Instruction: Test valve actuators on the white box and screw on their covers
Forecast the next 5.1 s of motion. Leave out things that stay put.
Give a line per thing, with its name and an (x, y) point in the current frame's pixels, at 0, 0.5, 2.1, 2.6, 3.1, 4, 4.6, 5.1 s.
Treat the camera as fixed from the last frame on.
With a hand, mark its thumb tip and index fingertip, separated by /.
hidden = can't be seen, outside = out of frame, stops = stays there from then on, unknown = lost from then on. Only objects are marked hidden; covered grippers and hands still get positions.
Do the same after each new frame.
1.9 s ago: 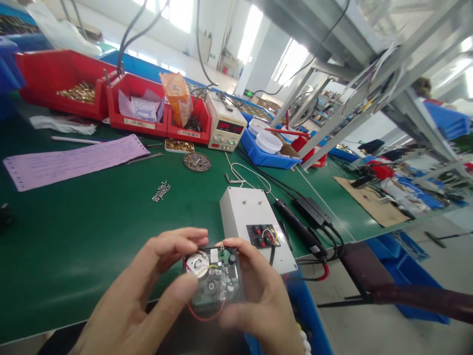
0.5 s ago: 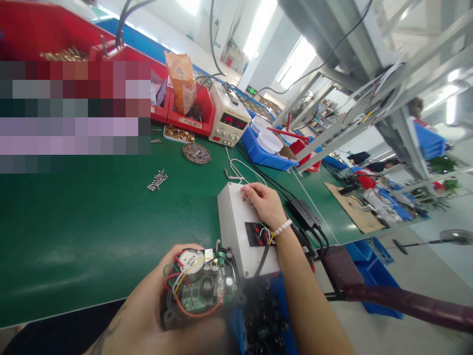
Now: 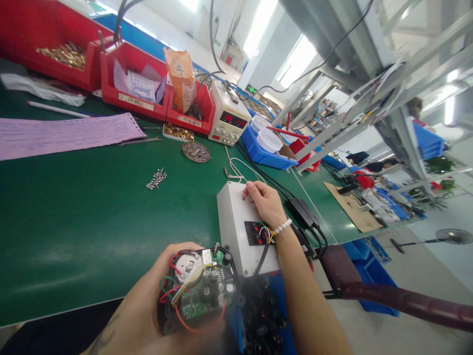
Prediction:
black valve actuator with exposed circuit board: (198, 290) (198, 294) (193, 269) hidden hidden (197, 267) (198, 266) hidden
left hand: (218, 321)/(204, 257) (216, 317)/(196, 255) (185, 245)/(213, 260) unknown
right hand: (246, 180)/(243, 195) (246, 179)/(244, 197) (245, 179)/(244, 198) (246, 179)/(244, 198) (247, 179)/(244, 194) (242, 186)/(244, 191) (239, 191)/(242, 193) (239, 191)/(242, 193)

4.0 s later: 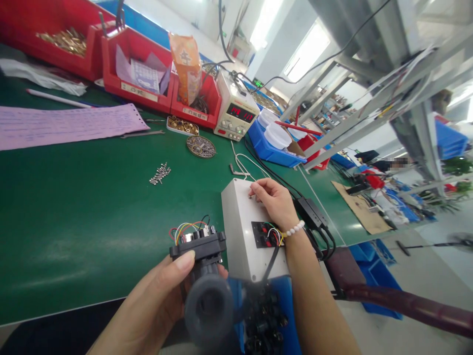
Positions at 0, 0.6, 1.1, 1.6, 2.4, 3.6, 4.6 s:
left hand: (196, 248)/(220, 266) (219, 280)/(207, 247) unknown
right hand: (250, 183)/(251, 189) (246, 189)/(249, 190) (246, 189)/(250, 191) (246, 189)/(249, 190) (244, 192)/(247, 190) (248, 185)/(250, 190) (250, 181)/(251, 195)

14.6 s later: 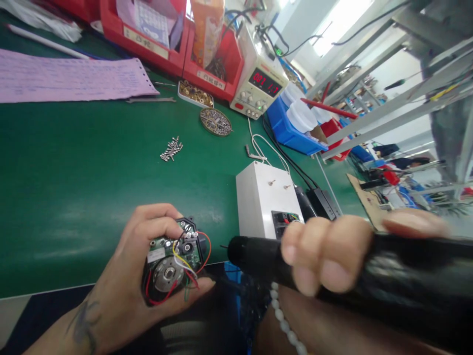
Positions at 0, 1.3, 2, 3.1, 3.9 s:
black valve actuator with exposed circuit board: (176, 264) (194, 268) (223, 275) (231, 259) (220, 277)
black electric screwdriver: (355, 271) (383, 151) hidden hidden hidden
left hand: (195, 264)/(183, 235) (205, 260)/(202, 236) (208, 264)/(232, 242) (216, 264)/(244, 247) (205, 269)/(228, 248)

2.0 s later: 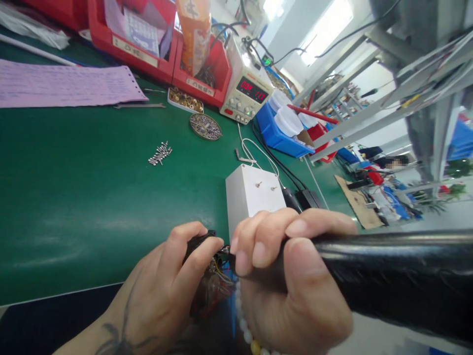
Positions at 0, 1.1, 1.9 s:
black valve actuator with exposed circuit board: (208, 274) (216, 258) (206, 277)
left hand: (194, 265)/(217, 241) (202, 263)/(228, 246) (191, 270)/(213, 248)
right hand: (270, 226)/(302, 245) (260, 231)/(276, 238) (301, 191)/(308, 212)

